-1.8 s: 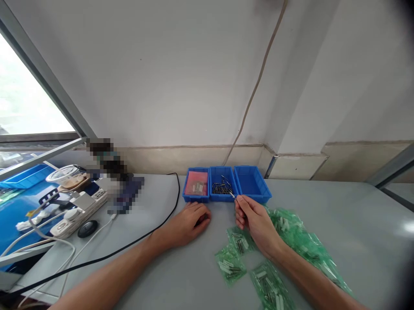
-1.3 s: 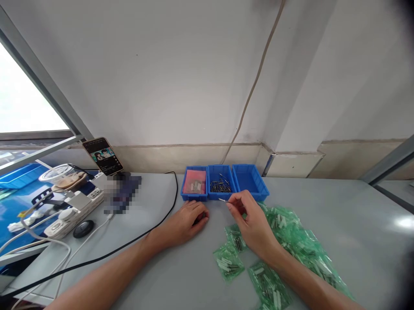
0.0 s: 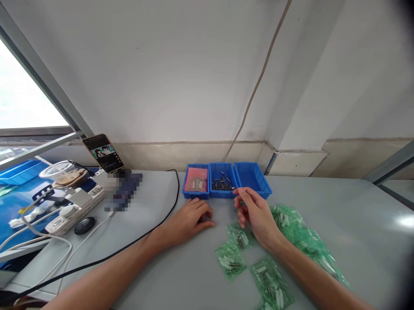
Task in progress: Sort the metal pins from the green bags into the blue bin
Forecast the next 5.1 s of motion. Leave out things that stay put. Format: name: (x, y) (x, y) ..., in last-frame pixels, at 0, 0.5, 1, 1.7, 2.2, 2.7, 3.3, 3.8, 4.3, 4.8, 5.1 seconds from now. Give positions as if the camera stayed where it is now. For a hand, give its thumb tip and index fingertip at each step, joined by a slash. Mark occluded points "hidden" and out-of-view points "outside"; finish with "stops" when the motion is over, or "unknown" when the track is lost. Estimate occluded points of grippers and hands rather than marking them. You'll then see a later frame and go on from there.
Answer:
small metal pin: hidden hidden hidden hidden (219, 214) (220, 210) (225, 201) stops
bunch of loose metal pins: hidden hidden (199, 224) (193, 222) (209, 216) (208, 214) hidden hidden hidden hidden hidden
left hand: (215, 225)/(209, 219) (216, 228)/(209, 220) (212, 238)/(209, 217) (201, 232)/(191, 214) (214, 216)/(210, 214) (216, 218)/(214, 213) (216, 217)/(215, 216) (213, 215)/(215, 215) stops
right hand: (238, 188)/(235, 194) (236, 192)/(234, 195) (232, 198)/(229, 201) (230, 201)/(227, 206) (225, 213)/(221, 216) (229, 209)/(227, 214) (229, 204)/(229, 209) (230, 203)/(223, 202) stops

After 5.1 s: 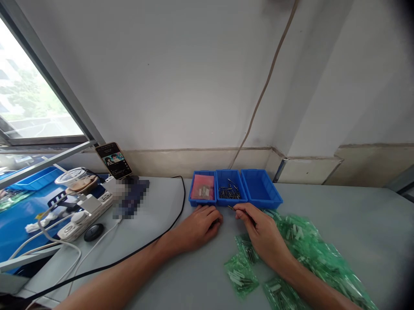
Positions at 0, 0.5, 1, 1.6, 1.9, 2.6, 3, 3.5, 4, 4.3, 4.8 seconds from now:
small metal pin: (232, 208) (232, 207) (232, 208) (232, 208) (232, 208) (234, 206) (234, 206) (238, 205) (241, 204) (241, 205) (238, 206)
left hand: (218, 224)/(221, 225) (220, 226)/(218, 226) (220, 227)/(216, 227) (221, 228)/(215, 228) (220, 228)/(214, 228) (227, 237)/(217, 230) (224, 230)/(218, 231) (226, 238)/(218, 231) (222, 229)/(219, 230) stops

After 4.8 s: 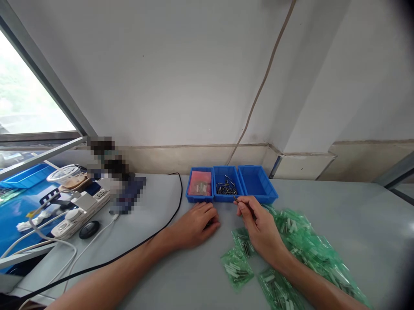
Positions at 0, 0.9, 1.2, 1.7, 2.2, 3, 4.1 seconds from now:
left hand: (218, 224)/(214, 226) (215, 218)/(217, 224) (216, 220)/(220, 224) (216, 219)/(219, 225) (220, 225)/(219, 226) (222, 232)/(216, 230) (221, 229)/(217, 228)

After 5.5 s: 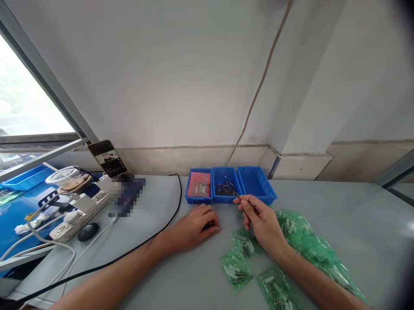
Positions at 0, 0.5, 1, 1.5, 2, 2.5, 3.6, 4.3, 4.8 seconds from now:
left hand: (219, 230)/(215, 228) (219, 229)/(216, 228) (219, 229)/(215, 228) (220, 232)/(216, 229) (219, 235)/(216, 229) (219, 235)/(216, 229) (219, 230)/(219, 230) (207, 231)/(218, 225) (215, 224)/(217, 225)
right hand: (241, 199)/(235, 202) (235, 204)/(235, 204) (239, 200)/(234, 202) (236, 201)/(237, 206) (237, 199)/(239, 208) (239, 196)/(241, 214) (238, 197)/(238, 207) (237, 199)/(235, 201) (227, 223)/(224, 226)

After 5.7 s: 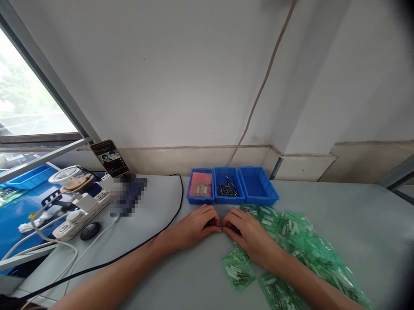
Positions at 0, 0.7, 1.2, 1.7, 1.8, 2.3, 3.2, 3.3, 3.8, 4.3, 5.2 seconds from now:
small metal pin: (221, 226) (229, 215) (235, 209) (236, 203) (236, 203) (241, 208) (241, 202) (241, 201) (237, 200) stops
right hand: (227, 225)/(226, 232) (235, 214)/(236, 217) (237, 208)/(236, 210) (239, 204)/(236, 204) (239, 203)/(235, 204) (242, 201)/(236, 205) (242, 199)/(236, 207) (242, 199)/(235, 205) (238, 203)/(237, 205) stops

